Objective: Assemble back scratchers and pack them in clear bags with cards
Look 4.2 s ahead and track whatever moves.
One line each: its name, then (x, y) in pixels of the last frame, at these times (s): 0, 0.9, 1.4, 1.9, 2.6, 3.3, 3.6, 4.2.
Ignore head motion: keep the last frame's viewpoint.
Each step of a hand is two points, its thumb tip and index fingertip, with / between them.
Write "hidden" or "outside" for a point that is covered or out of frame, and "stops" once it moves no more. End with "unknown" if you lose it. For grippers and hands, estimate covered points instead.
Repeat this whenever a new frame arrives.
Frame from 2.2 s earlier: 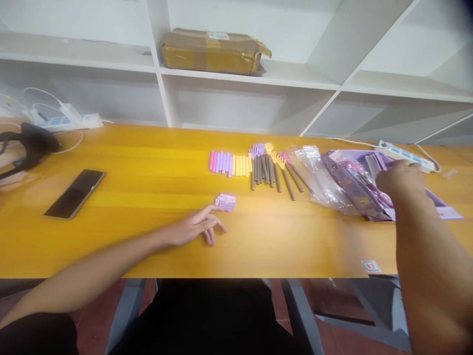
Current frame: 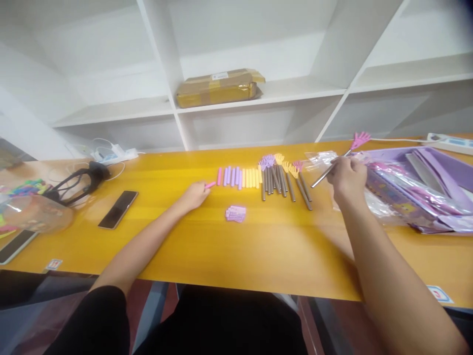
pink telescopic back scratcher: (340, 162) (275, 179) (262, 185) (234, 190) (234, 187) (231, 195) (231, 203) (224, 206)
pink handle sleeve: (210, 185) (206, 176) (216, 204) (216, 205) (216, 206) (217, 208) (212, 210) (208, 211)
left hand: (207, 189)/(207, 190) (208, 170)/(209, 180) (215, 204)/(220, 203) (216, 207)/(222, 204) (214, 210)/(221, 205) (217, 211)/(222, 207) (216, 212)/(217, 208) (216, 214)/(212, 210)
right hand: (328, 158)/(327, 164) (282, 171)/(288, 179) (272, 174)/(267, 185) (260, 183)/(256, 191) (253, 192)/(244, 201) (270, 183)/(265, 184) (261, 189)/(259, 197) (258, 192)/(259, 204)

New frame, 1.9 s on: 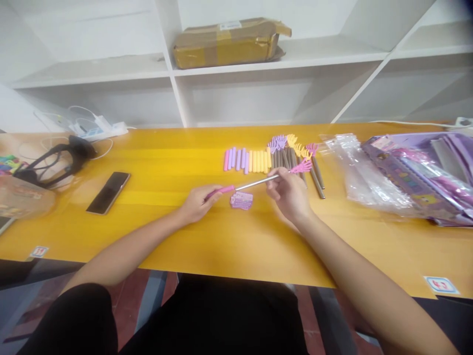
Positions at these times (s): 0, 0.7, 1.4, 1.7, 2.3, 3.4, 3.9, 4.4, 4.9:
pink telescopic back scratcher: (272, 178) (268, 183) (261, 190) (257, 193) (253, 196) (244, 207) (236, 187) (234, 197) (280, 208)
pink handle sleeve: (221, 191) (220, 192) (221, 194) (216, 197) (211, 199) (216, 208) (208, 191) hidden hidden
left hand: (221, 193)/(227, 190) (218, 197)/(225, 191) (221, 198)/(226, 193) (221, 199)/(222, 195) (221, 202)/(217, 197) (228, 211)/(222, 208) (219, 191)/(216, 189) (213, 202)/(221, 199) (158, 205)/(169, 201)
right hand: (277, 168)/(269, 177) (268, 178)/(254, 188) (289, 167)/(280, 169) (276, 174)/(270, 183) (272, 177)/(270, 191) (255, 186)/(253, 202) (255, 186)/(250, 182) (249, 196)/(247, 198) (389, 215)/(406, 222)

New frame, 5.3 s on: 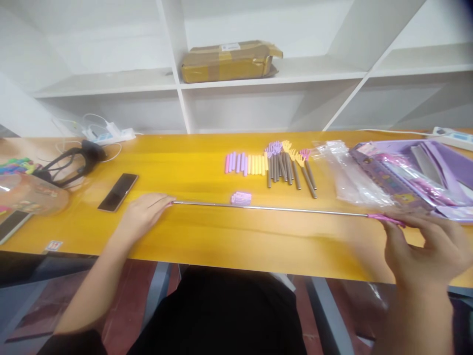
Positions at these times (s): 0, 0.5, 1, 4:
pink telescopic back scratcher: (277, 209) (285, 215) (252, 228) (277, 227)
left hand: (167, 207)/(174, 201) (176, 213)/(182, 208) (223, 229)/(234, 222) (179, 221)/(189, 217)
right hand: (374, 215)/(392, 220) (391, 221)/(406, 224) (279, 230)/(275, 229) (353, 229)/(358, 230)

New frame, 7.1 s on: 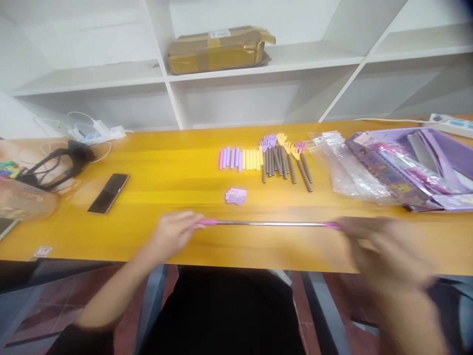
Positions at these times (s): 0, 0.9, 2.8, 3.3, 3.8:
pink telescopic back scratcher: (272, 224) (209, 156) (213, 159) (214, 161) (217, 175)
pink handle sleeve: (205, 223) (203, 173) (205, 175) (206, 177) (213, 194)
clear plastic bag: hidden hidden hidden (343, 165) (247, 175)
left hand: (197, 228)/(205, 223) (205, 174)/(202, 181) (208, 176)/(207, 181) (209, 177)/(209, 178) (227, 211)/(228, 193)
right hand: (314, 233)/(309, 234) (307, 154)/(302, 155) unknown

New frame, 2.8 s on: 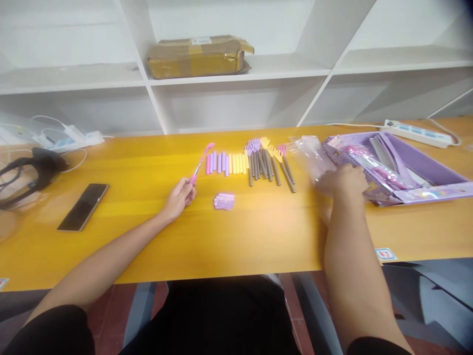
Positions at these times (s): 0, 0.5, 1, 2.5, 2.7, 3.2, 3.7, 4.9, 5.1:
pink telescopic back scratcher: (200, 165) (202, 167) (206, 181) (240, 180) (239, 184) (232, 197) (229, 200) (226, 205) (223, 208)
pink handle sleeve: (193, 181) (194, 184) (202, 201) hidden hidden hidden hidden hidden hidden
clear plastic bag: hidden (321, 166) (235, 180) (195, 193) (195, 195) (183, 194) (181, 193) (190, 195) (193, 198)
left hand: (196, 183)/(195, 187) (197, 184)/(197, 184) (217, 218)/(217, 199) (191, 191)/(191, 195) (202, 203)/(198, 198) (201, 197)/(198, 201) (197, 194)/(191, 203) (208, 205)/(208, 205) (212, 209)/(212, 206)

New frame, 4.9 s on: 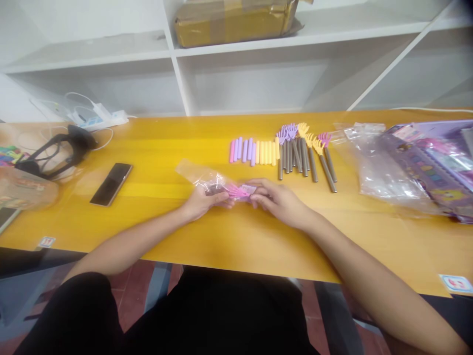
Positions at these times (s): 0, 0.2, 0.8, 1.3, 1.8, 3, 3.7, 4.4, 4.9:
pink telescopic back scratcher: (250, 196) (246, 199) (227, 189) (217, 176) (209, 183) (209, 175) (212, 178) (211, 180) (214, 186)
pink handle sleeve: hidden hidden hidden (245, 185) (236, 196) (225, 196) (230, 203) (231, 206) (233, 210)
clear plastic bag: (211, 182) (213, 185) (210, 185) (193, 170) (196, 177) (207, 175) stops
left hand: (230, 195)/(229, 194) (234, 199)/(233, 196) (232, 195)/(234, 199) (209, 170)/(211, 176) (221, 185)/(222, 189) (236, 206)/(236, 207) (241, 222)/(243, 214) (244, 224)/(244, 219) (241, 224)/(243, 225)
right hand: (251, 196)/(245, 187) (247, 198)/(242, 186) (246, 196)/(245, 204) (256, 193)/(255, 185) (250, 203)/(254, 199) (246, 217)/(242, 217) (240, 213)/(242, 205) (238, 214)/(242, 223) (240, 214)/(240, 227)

